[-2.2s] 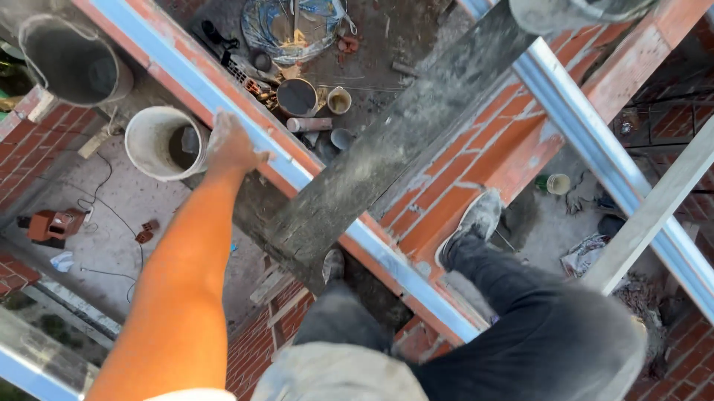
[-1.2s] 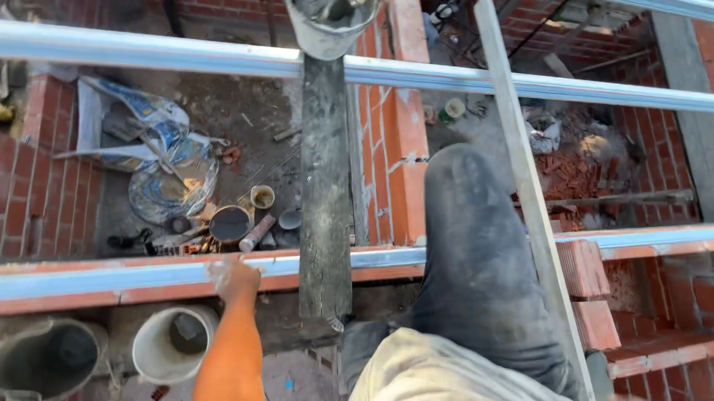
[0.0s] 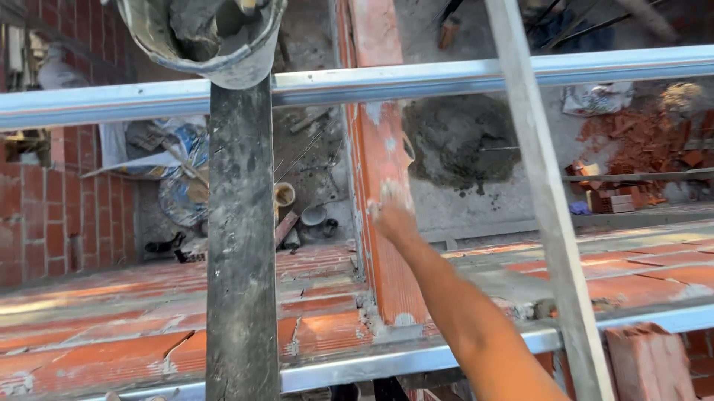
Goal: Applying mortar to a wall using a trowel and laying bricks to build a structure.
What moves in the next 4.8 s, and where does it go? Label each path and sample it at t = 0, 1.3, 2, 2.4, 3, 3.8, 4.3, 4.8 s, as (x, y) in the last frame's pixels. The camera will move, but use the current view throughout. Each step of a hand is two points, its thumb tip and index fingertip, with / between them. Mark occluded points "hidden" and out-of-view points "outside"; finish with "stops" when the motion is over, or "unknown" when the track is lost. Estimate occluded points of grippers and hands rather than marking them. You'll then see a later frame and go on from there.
gray mortar bucket: (204, 31) (212, 29) (241, 322) (233, 317) (248, 288) (233, 283) stops
left hand: (181, 342)/(139, 339) (206, 42)/(141, 64) outside (210, 338)/(147, 365) (171, 246)/(161, 236) outside outside outside
right hand: (373, 209)/(377, 200) (358, 190)/(382, 163) (357, 194)/(383, 166) (387, 211)/(388, 223) (250, 288)/(269, 221) outside unknown

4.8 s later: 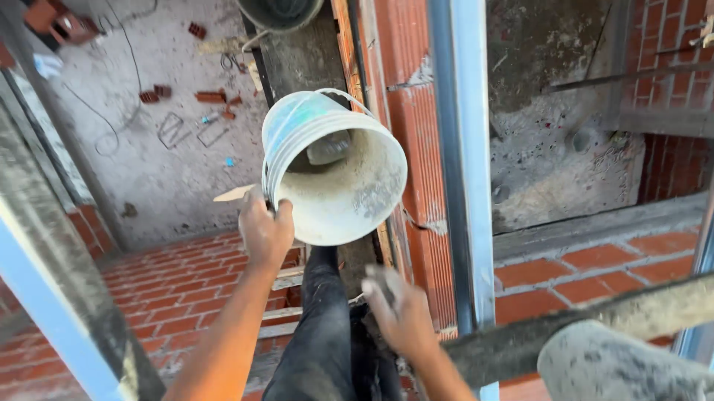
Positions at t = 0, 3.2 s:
white water bucket: (335, 169) (233, 394)
small translucent plastic cup: (328, 148) outside
left hand: (284, 205)/(273, 199) outside
right hand: (364, 291)/(364, 276) outside

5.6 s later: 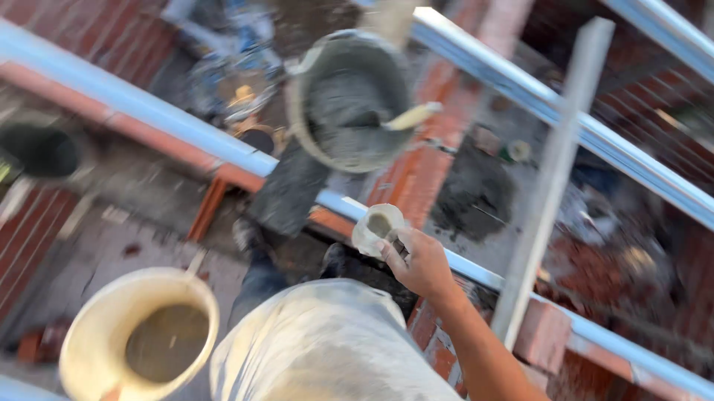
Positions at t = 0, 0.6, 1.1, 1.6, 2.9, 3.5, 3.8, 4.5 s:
wooden-handled trowel: (390, 120) (390, 120) (390, 120) (390, 120) (389, 111) (376, 106) (356, 148) (365, 149)
white water bucket: (141, 338) (134, 232) (138, 205) (142, 184) stops
small translucent plastic cup: (379, 231) (155, 192) stops
left hand: (137, 333)/(130, 357) (100, 268)/(98, 281) unknown
right hand: (385, 245)/(393, 244) (154, 253)/(158, 244) unknown

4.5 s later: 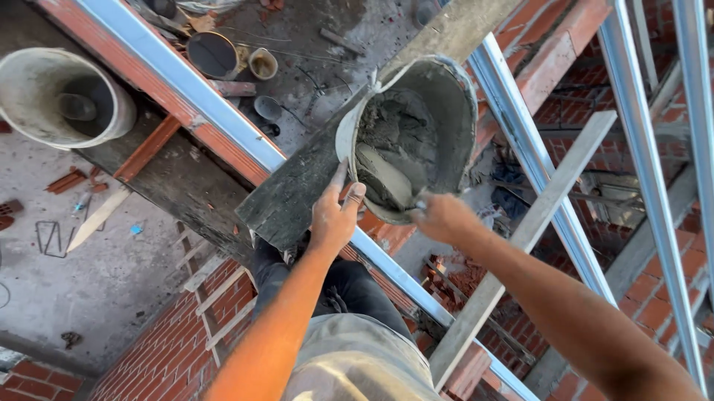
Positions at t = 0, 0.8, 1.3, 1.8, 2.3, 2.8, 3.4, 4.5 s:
wooden-handled trowel: (393, 187) (515, 190) (488, 149) (498, 153) (457, 139) (387, 177) (497, 188) (532, 175)
right hand: (415, 216)/(428, 219) (499, 222)/(497, 234) (471, 158)/(458, 164) (464, 158)/(464, 162) (474, 180)/(494, 181) (391, 196)/(403, 215) (495, 229)/(475, 238) (500, 225)/(503, 236)

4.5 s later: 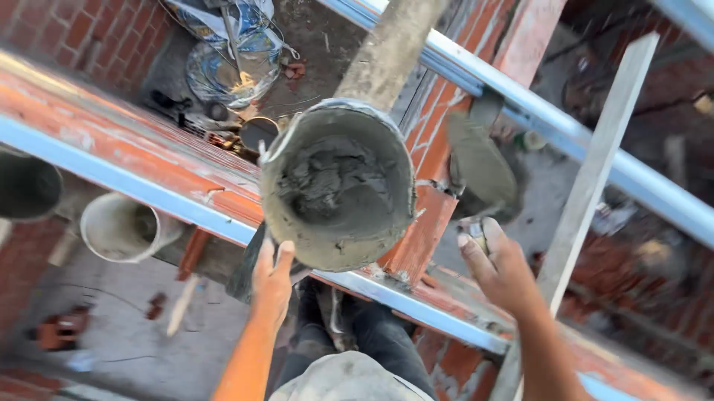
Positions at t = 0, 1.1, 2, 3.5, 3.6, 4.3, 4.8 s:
gray mortar bucket: (338, 185) (305, 196) (322, 181) (330, 180) (336, 178) (320, 175) (324, 172)
wooden-handled trowel: (482, 173) (366, 227) (341, 223) (348, 206) (406, 211) (458, 216) (432, 253)
left hand: (288, 242)/(271, 234) (290, 240)/(277, 220) (289, 239)/(279, 219) (271, 224)/(260, 208) (261, 212)/(252, 195) (265, 210)/(252, 185) (259, 208)/(245, 187)
right hand: (464, 240)/(475, 249) (395, 260)/(418, 260) (358, 249)/(368, 258) (378, 269)/(383, 275) (420, 278)/(423, 287) (443, 239)/(437, 246) (406, 275)/(408, 276)

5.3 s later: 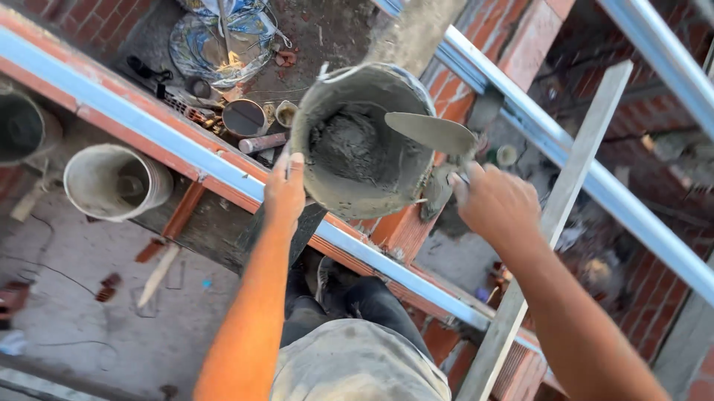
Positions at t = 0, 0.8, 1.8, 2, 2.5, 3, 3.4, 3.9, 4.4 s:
gray mortar bucket: (363, 140) (362, 139) (343, 144) (343, 147) (352, 141) (341, 137) (361, 134) (357, 134) (353, 139)
wooden-handled trowel: (437, 136) (352, 174) (489, 158) (521, 158) (389, 111) (359, 178) (339, 160) (456, 257) (425, 254)
left hand: (304, 156)/(293, 154) (296, 158)/(292, 155) (295, 158)/(279, 159) (279, 166)/(273, 162) (295, 160)/(293, 153) (298, 157)/(295, 147) (299, 158)/(297, 153) (289, 157)/(287, 152) (294, 159)/(290, 154)
right hand: (450, 183)/(470, 187) (387, 204)/(386, 222) (461, 174)/(456, 178) (483, 193)/(485, 201) (420, 130)/(436, 129) (368, 186)/(383, 201) (364, 195)/(369, 215) (457, 294)/(444, 309) (402, 265)/(401, 272)

